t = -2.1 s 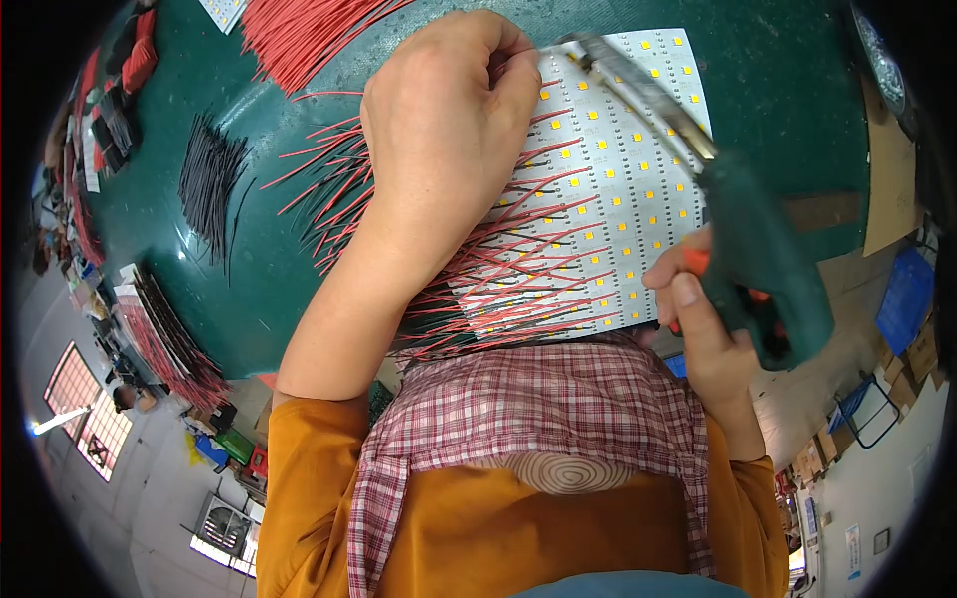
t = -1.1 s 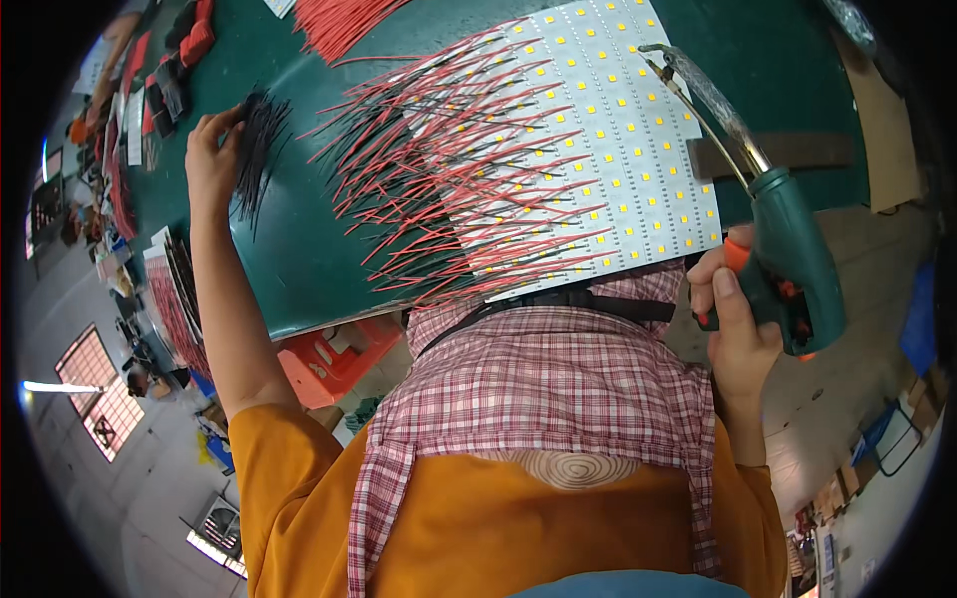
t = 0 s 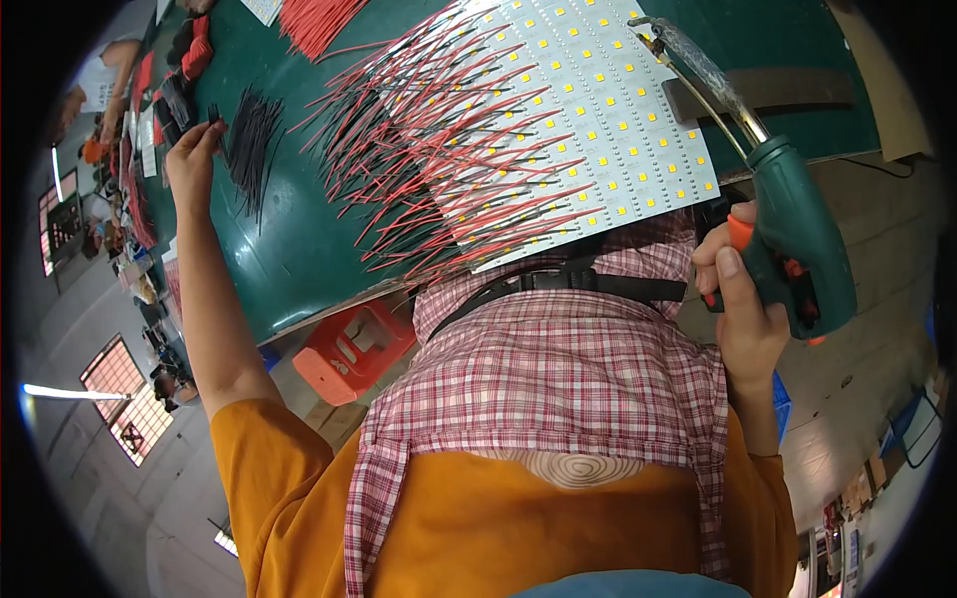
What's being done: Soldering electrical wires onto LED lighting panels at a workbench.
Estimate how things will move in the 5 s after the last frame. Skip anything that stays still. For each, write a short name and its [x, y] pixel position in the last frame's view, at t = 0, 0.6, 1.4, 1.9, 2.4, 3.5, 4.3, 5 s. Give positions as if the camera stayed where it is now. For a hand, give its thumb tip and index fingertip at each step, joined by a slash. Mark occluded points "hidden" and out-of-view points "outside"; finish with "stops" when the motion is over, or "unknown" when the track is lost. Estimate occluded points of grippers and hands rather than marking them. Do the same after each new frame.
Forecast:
green soldering gun: [778, 176] [769, 187] [728, 302] [718, 305] [725, 300] [729, 285] [731, 280] [724, 270]
small bunch of black wires: [217, 126] [221, 167] [575, 195] [573, 189] [576, 199] [567, 168] [571, 167] [565, 144]
left hand: [215, 123]/[219, 121] [268, 170]/[268, 178] [539, 205]/[555, 183] [541, 205]/[553, 181] [541, 209]/[554, 184] [531, 185]/[545, 160] [533, 187]/[545, 161] [528, 168]/[543, 141]
right hand: [726, 251]/[733, 200] [710, 254]/[719, 206] [681, 343]/[677, 330] [673, 342]/[686, 317] [677, 338]/[683, 313] [680, 330]/[678, 316] [682, 323]/[677, 321] [679, 316]/[675, 309]

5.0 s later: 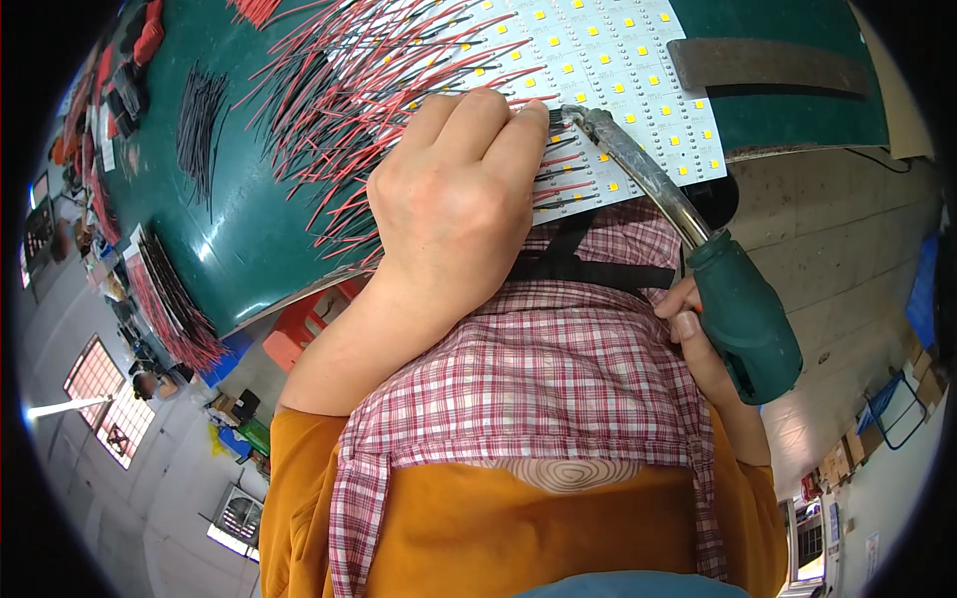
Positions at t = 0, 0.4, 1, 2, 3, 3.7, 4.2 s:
green soldering gun: [721, 265] [734, 264] [716, 248] [721, 260] [719, 262] [727, 240] [725, 239]
small bunch of black wires: [555, 121] [558, 123] [536, 98] [549, 113] [546, 107] [535, 86] [533, 77]
left hand: [510, 147]/[529, 116] [513, 148]/[529, 118] [495, 129]/[509, 97] [504, 135]/[525, 107] [496, 139]/[521, 106] [483, 115]/[509, 84] [487, 99]/[517, 75]
right hand: [670, 310]/[667, 303] [678, 314]/[678, 290] [661, 294]/[660, 284] [666, 312]/[663, 297] [665, 313]/[663, 305] [660, 299]/[656, 297] [666, 301]/[664, 280]

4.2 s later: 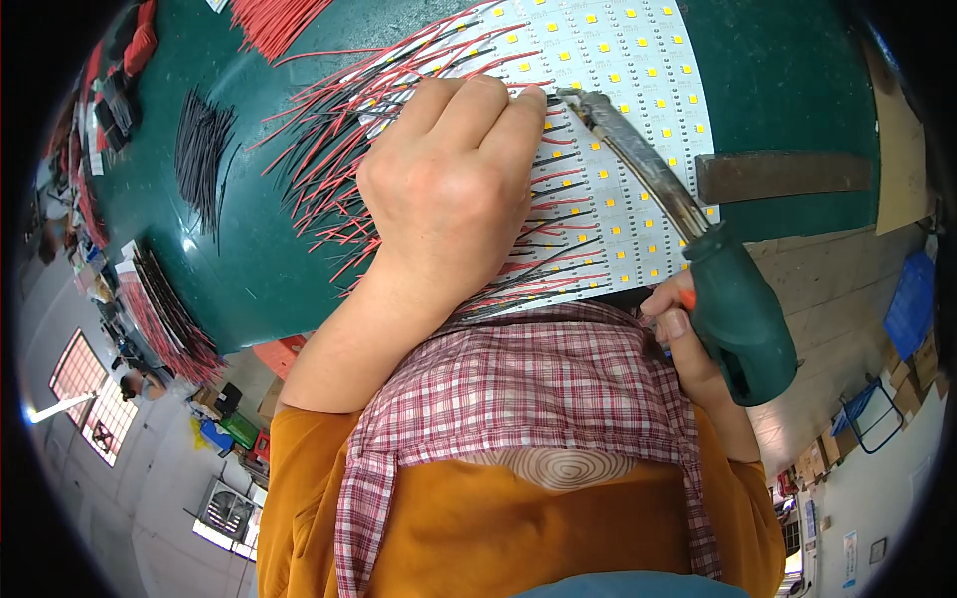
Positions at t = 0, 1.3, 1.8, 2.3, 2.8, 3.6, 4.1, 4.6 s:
green soldering gun: [718, 257] [727, 253] [749, 217] [731, 235] [723, 252] [737, 196] [720, 196] [719, 215]
small bunch of black wires: [552, 100] [560, 101] [550, 84] [514, 94] [554, 98] [333, 83] [526, 50] [552, 69]
left hand: [503, 118]/[537, 97] [506, 118]/[541, 103] [506, 107]/[526, 91] [462, 112]/[486, 90] [514, 133]/[533, 106] [347, 64]/[355, 44] [495, 64]/[510, 52] [513, 85]/[531, 75]
right hand: [660, 312]/[659, 293] [671, 314]/[663, 303] [680, 284]/[673, 274] [667, 306]/[663, 297] [664, 317]/[660, 313] [682, 276]/[685, 222] [665, 278]/[661, 260] [665, 299]/[664, 281]

